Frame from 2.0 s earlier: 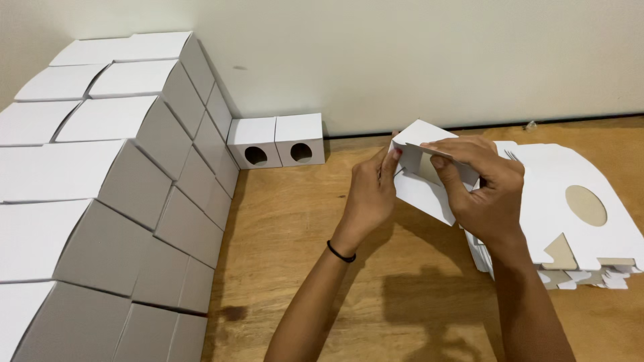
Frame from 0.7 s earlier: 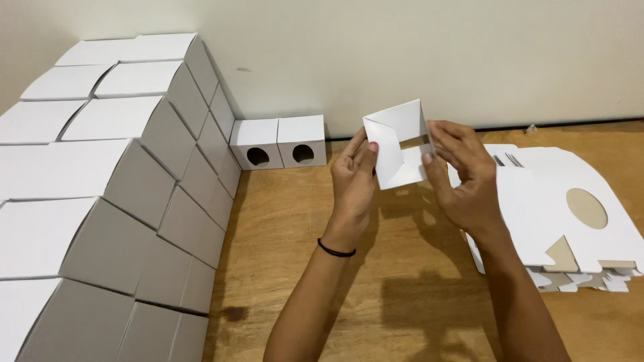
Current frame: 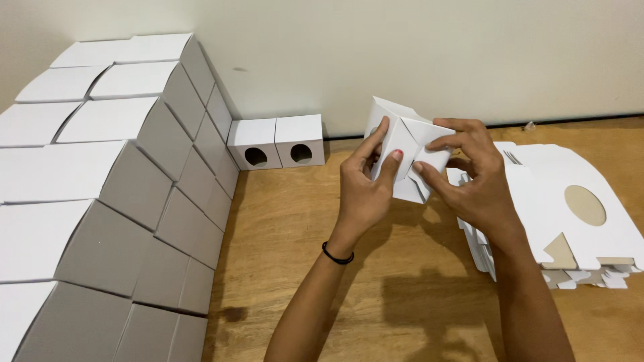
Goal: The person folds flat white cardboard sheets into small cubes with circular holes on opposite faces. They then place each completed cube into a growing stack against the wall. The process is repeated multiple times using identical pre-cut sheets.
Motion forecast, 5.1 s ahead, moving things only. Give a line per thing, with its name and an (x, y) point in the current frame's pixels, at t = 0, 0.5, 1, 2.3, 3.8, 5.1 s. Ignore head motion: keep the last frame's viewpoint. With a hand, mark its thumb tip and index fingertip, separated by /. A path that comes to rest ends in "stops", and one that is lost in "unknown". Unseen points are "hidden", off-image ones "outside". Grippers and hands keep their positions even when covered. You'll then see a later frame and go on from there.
white cardboard box with round hole: (411, 151) (417, 153) (420, 152) (384, 130) (406, 188) (402, 182)
left hand: (397, 159)/(385, 125) (398, 153)/(386, 119) (408, 160)/(391, 120) (397, 154)/(339, 115) (391, 184)/(346, 126) (406, 202)/(370, 123)
right hand: (417, 173)/(432, 157) (437, 163)/(458, 103) (427, 161)/(449, 116) (432, 154)/(423, 128) (438, 176)/(421, 186) (420, 186)/(416, 172)

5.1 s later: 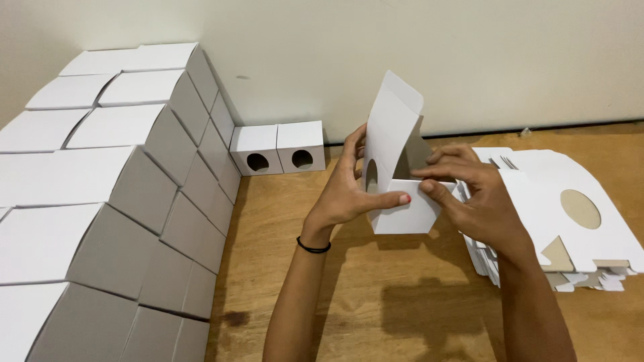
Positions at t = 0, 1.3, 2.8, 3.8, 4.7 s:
white cardboard box with round hole: (402, 186) (410, 226) (409, 232) (403, 212) (428, 198)
left hand: (407, 205)/(372, 129) (395, 244)/(413, 161) (394, 251)/(419, 172) (381, 221)/(408, 161) (382, 177)/(401, 159)
right hand: (421, 190)/(416, 176) (440, 180)/(435, 155) (428, 202)/(420, 203) (436, 181)/(430, 176) (454, 159)/(456, 175)

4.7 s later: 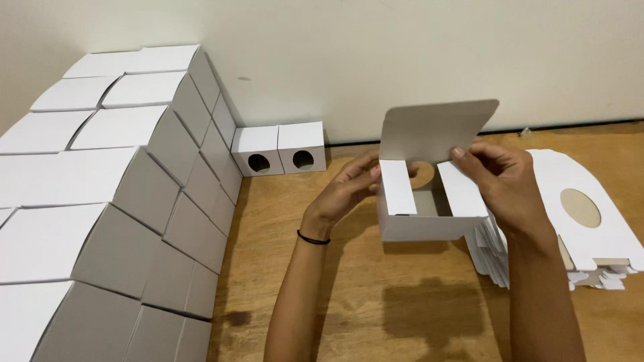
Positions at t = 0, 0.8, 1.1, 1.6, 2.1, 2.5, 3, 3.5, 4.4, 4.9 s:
white cardboard box with round hole: (428, 196) (419, 193) (418, 191) (415, 190) (421, 177) (419, 181) (420, 180) (420, 179) (391, 164) (428, 177)
left hand: (382, 176)/(402, 158) (390, 203)/(388, 144) (347, 174)/(388, 159) (389, 178)/(388, 166) (404, 166)/(406, 163) (417, 178)/(410, 176) (410, 170)/(408, 172) (382, 155)/(400, 159) (355, 144)/(363, 147) (423, 192)/(385, 120)
right hand: (454, 158)/(456, 173) (439, 200)/(441, 148) (436, 206)/(445, 161) (485, 179)/(439, 141) (431, 164)/(435, 161) (415, 182)/(427, 166) (423, 174)/(431, 168) (461, 157)/(439, 155) (411, 188)/(401, 174) (444, 176)/(446, 157)

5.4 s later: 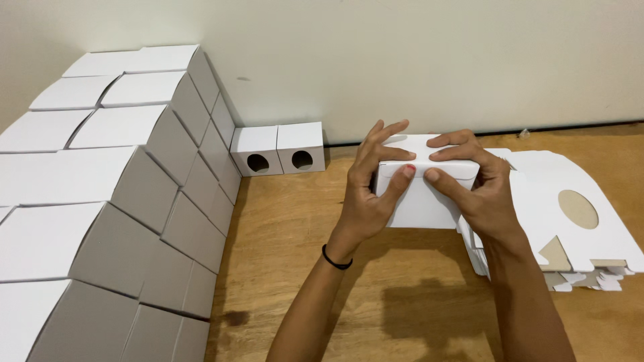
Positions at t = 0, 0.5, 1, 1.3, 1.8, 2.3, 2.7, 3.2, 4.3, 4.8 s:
white cardboard box with round hole: (425, 181) (426, 186) (418, 184) (417, 185) (419, 206) (415, 207) (415, 204) (410, 203) (406, 191) (425, 191)
left hand: (413, 177)/(416, 166) (420, 178)/(415, 175) (394, 164)/(403, 169) (385, 159)/(401, 165) (433, 203)/(406, 145) (429, 200)/(408, 149) (432, 207)/(416, 156) (425, 200)/(411, 163) (398, 176)/(382, 180) (404, 183)/(399, 177)
right hand: (428, 181)/(435, 168) (426, 184)/(430, 177) (447, 171)/(442, 171) (452, 162)/(440, 167) (429, 188)/(419, 182) (430, 186)/(419, 177) (424, 187)/(419, 179) (423, 191)/(412, 183) (439, 192)/(437, 183) (443, 177)/(441, 173)

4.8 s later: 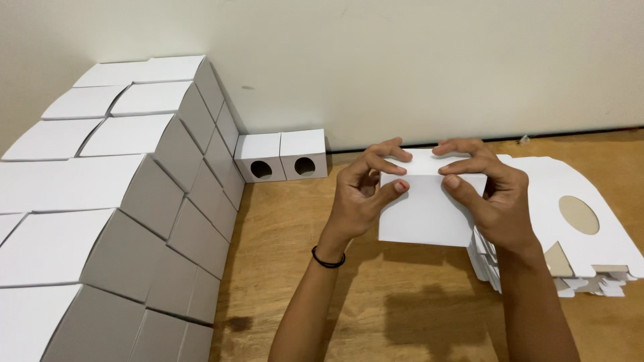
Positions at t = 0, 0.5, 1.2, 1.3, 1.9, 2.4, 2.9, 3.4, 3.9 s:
white cardboard box with round hole: (428, 197) (412, 176) (395, 154) (385, 156) (347, 156) (346, 152) stops
left hand: (406, 189)/(401, 183) (367, 156)/(370, 134) (378, 160)/(366, 145) (368, 158)/(343, 152) (342, 195)/(325, 171) (342, 194)/(322, 174) (343, 198)/(321, 177) (345, 196)/(332, 178) (346, 195)/(337, 182)
right hand: (445, 183)/(443, 179) (462, 193)/(472, 124) (383, 184)/(426, 129) (374, 187)/(412, 139) (347, 182)/(363, 152) (354, 172)/(360, 147) (351, 168)/(357, 149) (352, 164)/(357, 147) (356, 167)/(385, 146)

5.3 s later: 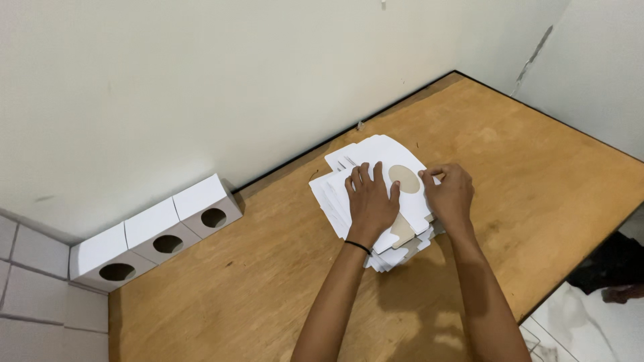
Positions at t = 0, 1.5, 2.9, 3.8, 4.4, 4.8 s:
pre-cut white cardboard sheet: (390, 191) (244, 159) (248, 179) (209, 191) (240, 164) (240, 150)
left hand: (396, 188)/(381, 172) (248, 200)/(259, 170) (184, 189)/(212, 194) (201, 190)/(208, 173) (201, 196)/(199, 171) (225, 197)/(199, 162)
right hand: (422, 179)/(427, 179) (246, 205)/(265, 148) (283, 152)/(289, 173) (262, 220)/(237, 165) (283, 174)/(283, 142) (290, 148)/(302, 135)

